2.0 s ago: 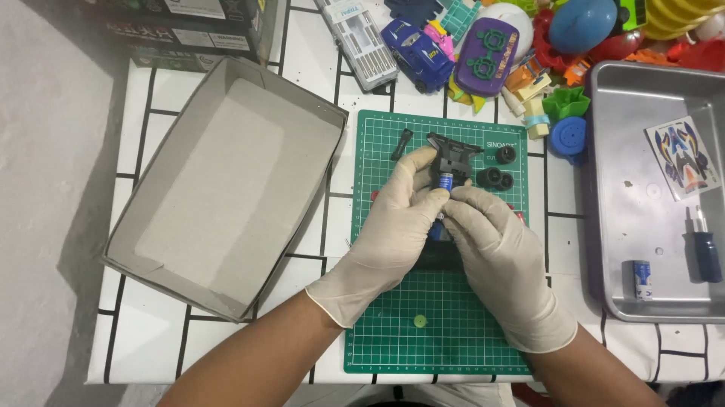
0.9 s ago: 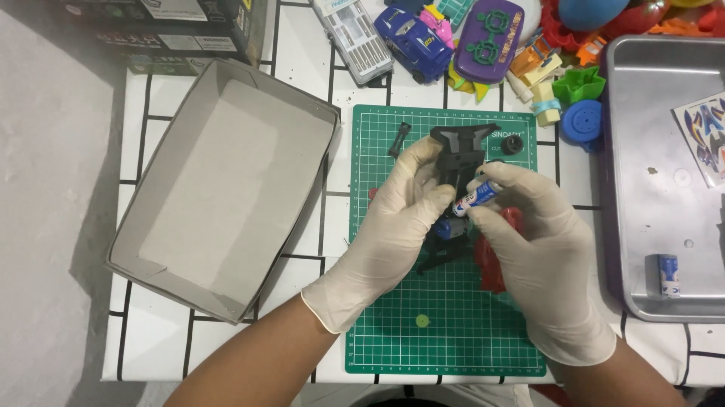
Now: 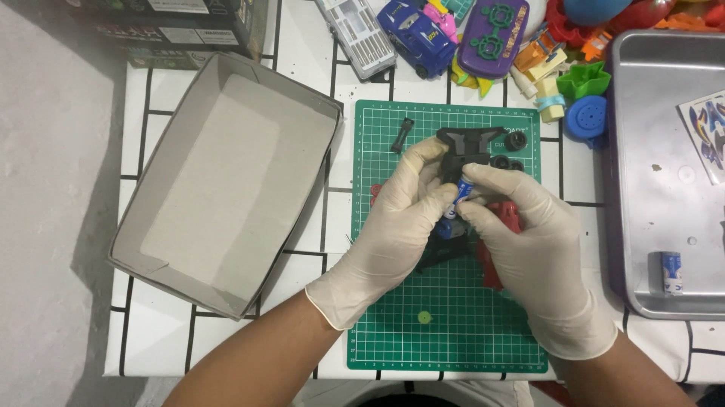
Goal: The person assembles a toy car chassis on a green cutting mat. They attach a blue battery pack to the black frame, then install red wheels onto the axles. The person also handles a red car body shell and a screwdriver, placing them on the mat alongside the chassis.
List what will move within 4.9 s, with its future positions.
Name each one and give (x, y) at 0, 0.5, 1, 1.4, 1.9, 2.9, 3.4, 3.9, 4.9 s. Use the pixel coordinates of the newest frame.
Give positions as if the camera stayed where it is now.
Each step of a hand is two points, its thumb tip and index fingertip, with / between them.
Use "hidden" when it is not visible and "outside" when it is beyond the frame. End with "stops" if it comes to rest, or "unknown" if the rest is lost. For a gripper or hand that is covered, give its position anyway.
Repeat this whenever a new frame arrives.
black toy car chassis: (457, 194) (457, 195) (458, 195) (457, 196) (452, 189) (450, 187) (447, 188) (445, 185) (441, 180)
blue and white battery: (458, 198) (461, 198) (485, 195) (462, 191) (459, 189) (448, 184) (445, 184) (443, 182) (439, 172)
left hand: (453, 188)/(459, 144) (458, 192)/(462, 143) (458, 189)/(461, 142) (457, 187)/(461, 140) (449, 179)/(449, 141) (447, 177)/(450, 137) (445, 181)/(443, 133) (444, 179)/(440, 130) (440, 175)/(432, 126)
right hand: (462, 207)/(471, 171) (468, 209)/(480, 179) (496, 196)/(512, 170) (467, 204)/(472, 191) (471, 213)/(469, 186) (447, 207)/(456, 188) (449, 205)/(452, 188) (450, 198)/(451, 185) (447, 193)/(448, 180)

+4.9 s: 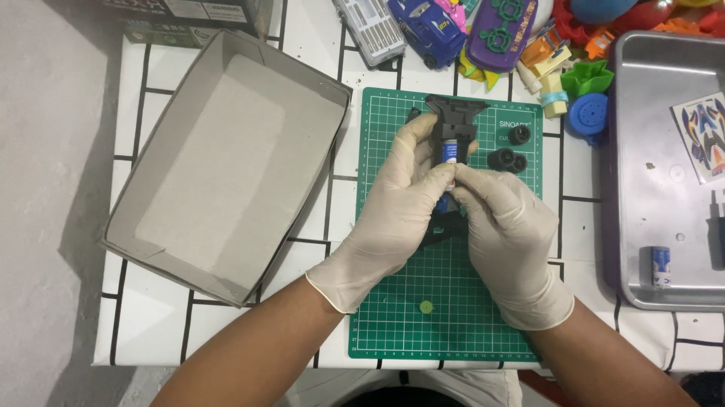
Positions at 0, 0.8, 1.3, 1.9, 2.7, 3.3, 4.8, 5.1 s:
black toy car chassis: (452, 170) (447, 173) (459, 171) (463, 175) (470, 189) (464, 182) (480, 200) (481, 205)
blue and white battery: (450, 162) (443, 161) (453, 165) (455, 171) (464, 182) (456, 177) (473, 195) (475, 201)
blue and white battery: (660, 266) (660, 266) (660, 266) (660, 266) (665, 261) (505, 186) (486, 198) (488, 203)
left hand: (452, 164)/(443, 115) (443, 161)/(435, 114) (460, 160)/(459, 113) (464, 176)/(470, 123) (481, 180)/(484, 135) (469, 177)/(475, 127) (491, 206)/(485, 122) (495, 210)/(494, 127)
right hand: (457, 183)/(459, 169) (451, 183)/(449, 169) (471, 188)/(471, 171) (488, 197)/(501, 152) (664, 271)/(668, 250) (497, 195)/(504, 174) (504, 179)/(501, 144) (498, 185)/(502, 144)

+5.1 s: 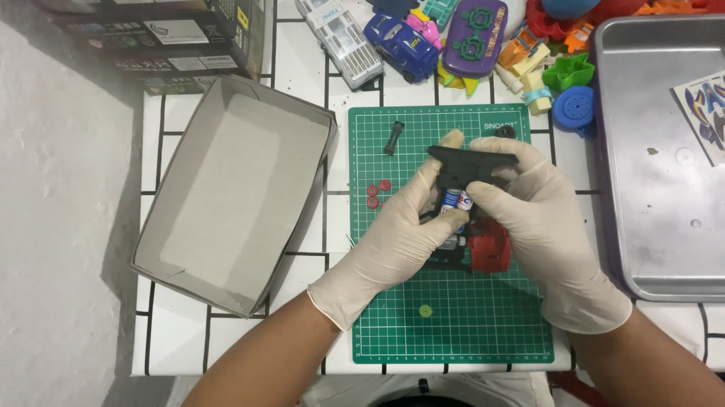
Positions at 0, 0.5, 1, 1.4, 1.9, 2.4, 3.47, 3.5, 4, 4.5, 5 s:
black toy car chassis: (457, 207) (458, 207) (458, 206) (456, 206) (456, 206) (454, 204) (433, 186) (433, 186) (435, 187) (442, 186) (451, 192)
blue and white battery: (449, 203) (451, 205) (449, 203) (448, 202) (449, 202) (446, 200) (427, 183) (426, 183) (430, 184) (440, 186) (449, 189)
blue and white battery: (463, 205) (466, 206) (465, 204) (464, 203) (465, 204) (462, 201) (440, 184) (439, 184) (457, 186) (479, 196) (500, 205)
left hand: (467, 211)/(460, 133) (467, 213)/(466, 137) (466, 213)/(461, 134) (466, 212)/(460, 134) (464, 212)/(461, 134) (465, 209)/(457, 132) (435, 181)/(424, 112) (435, 180)/(423, 111) (436, 182)/(429, 118) (433, 176)/(437, 120) (441, 182)/(444, 126)
right hand: (471, 187)/(473, 147) (473, 186)/(475, 154) (480, 185)/(470, 146) (488, 189)/(469, 144) (489, 187)/(469, 146) (489, 183)/(475, 133) (456, 186)/(453, 155) (452, 186)/(450, 156) (451, 192)/(468, 180) (437, 206)/(453, 184) (445, 200)/(456, 207)

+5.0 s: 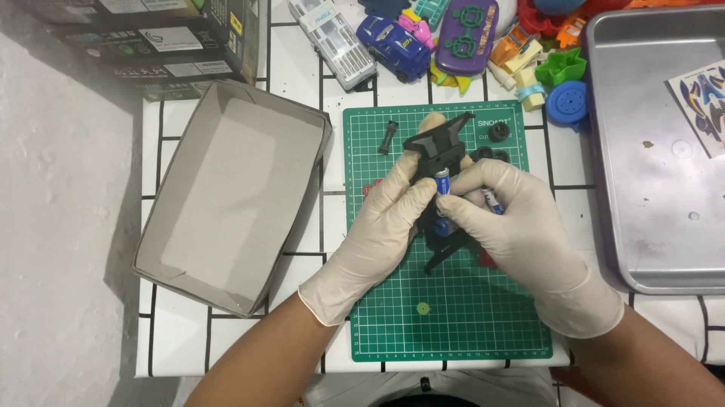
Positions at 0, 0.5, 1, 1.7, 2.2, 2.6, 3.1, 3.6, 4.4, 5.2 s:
black toy car chassis: (444, 190) (436, 183) (415, 174) (411, 179) (424, 192) (430, 207) (430, 211) stops
blue and white battery: (443, 188) (615, 162) (693, 174) (694, 177) (688, 188) (683, 200) stops
blue and white battery: (493, 202) (611, 202) hidden hidden (724, 183) stops
left hand: (434, 181)/(436, 125) (419, 170)/(420, 112) (397, 159)/(411, 122) (397, 162)/(420, 130) (416, 174)/(417, 146) (417, 178)/(412, 177) (417, 180)/(399, 178) (421, 186)/(397, 180) (360, 147)/(371, 124) (367, 152)/(383, 143)
right hand: (440, 199)/(451, 205) (655, 134)/(601, 145) (679, 191)/(669, 168) (687, 184)/(717, 150) (525, 154)/(548, 97) (477, 185)/(481, 141) (474, 182)/(471, 147) (476, 171)/(469, 142) (500, 167)/(479, 143) (492, 182)/(481, 154)

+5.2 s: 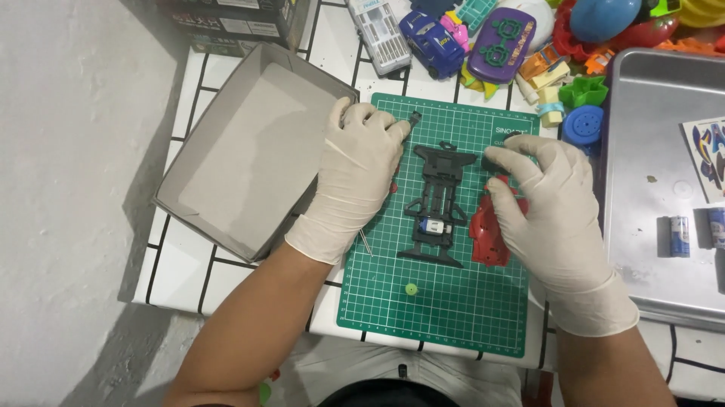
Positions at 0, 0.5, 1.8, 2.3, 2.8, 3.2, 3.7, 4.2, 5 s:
black toy car chassis: (437, 203) (437, 203) (437, 203) (436, 211) (432, 215) stops
small red roller wheel: hidden hidden (453, 182) (478, 167) (466, 168) stops
left hand: (388, 134)/(404, 129) (397, 157)/(391, 167) (453, 184)/(454, 158) (436, 193)/(444, 164) (430, 197)/(439, 173) stops
right hand: (498, 180)/(493, 151) (489, 184)/(484, 157) (457, 183)/(462, 175) (481, 174)/(481, 159) (473, 174)/(469, 159) (472, 172)/(469, 159) (470, 172)/(468, 163) (468, 174)/(467, 167) (465, 176)/(469, 160)

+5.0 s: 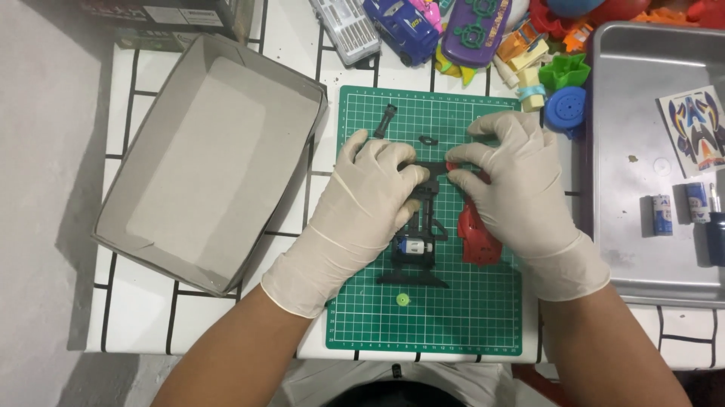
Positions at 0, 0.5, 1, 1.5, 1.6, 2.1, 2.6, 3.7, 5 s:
left hand: (413, 201)/(421, 177) (413, 201)/(418, 177) (414, 200)/(418, 177) (419, 196)/(430, 150) (406, 171)/(412, 131) (355, 166)/(353, 177) (336, 175)/(352, 170) (378, 170)/(373, 126) (414, 214)/(380, 108)
right hand: (450, 173)/(453, 156) (451, 177)/(456, 150) (453, 172)/(455, 154) (473, 157)/(467, 136) (476, 151)/(471, 138) (481, 143)/(478, 148) (473, 149)/(469, 152) (404, 169)/(402, 158) (393, 167)/(390, 161)

